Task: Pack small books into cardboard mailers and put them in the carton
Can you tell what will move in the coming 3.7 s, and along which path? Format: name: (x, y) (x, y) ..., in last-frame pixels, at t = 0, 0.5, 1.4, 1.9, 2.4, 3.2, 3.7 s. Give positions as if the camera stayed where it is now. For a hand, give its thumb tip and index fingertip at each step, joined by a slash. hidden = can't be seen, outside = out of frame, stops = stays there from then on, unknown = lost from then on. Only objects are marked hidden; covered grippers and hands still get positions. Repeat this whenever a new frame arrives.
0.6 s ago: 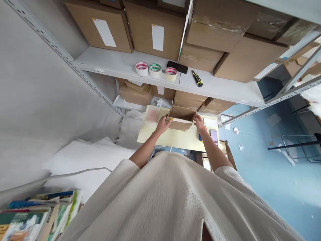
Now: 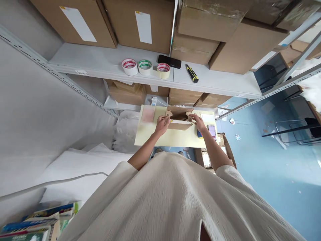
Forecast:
left hand: (170, 119)/(170, 117) (168, 119)/(164, 111) (173, 120)/(173, 111) (174, 118)/(172, 112) (176, 125)/(176, 118) (178, 125)/(178, 119) (178, 125)/(178, 119)
right hand: (195, 113)/(189, 115) (189, 120)/(191, 114) (189, 118)/(193, 111) (189, 116)/(188, 113) (190, 122)/(189, 119) (197, 132)/(199, 133) (204, 131)/(204, 131)

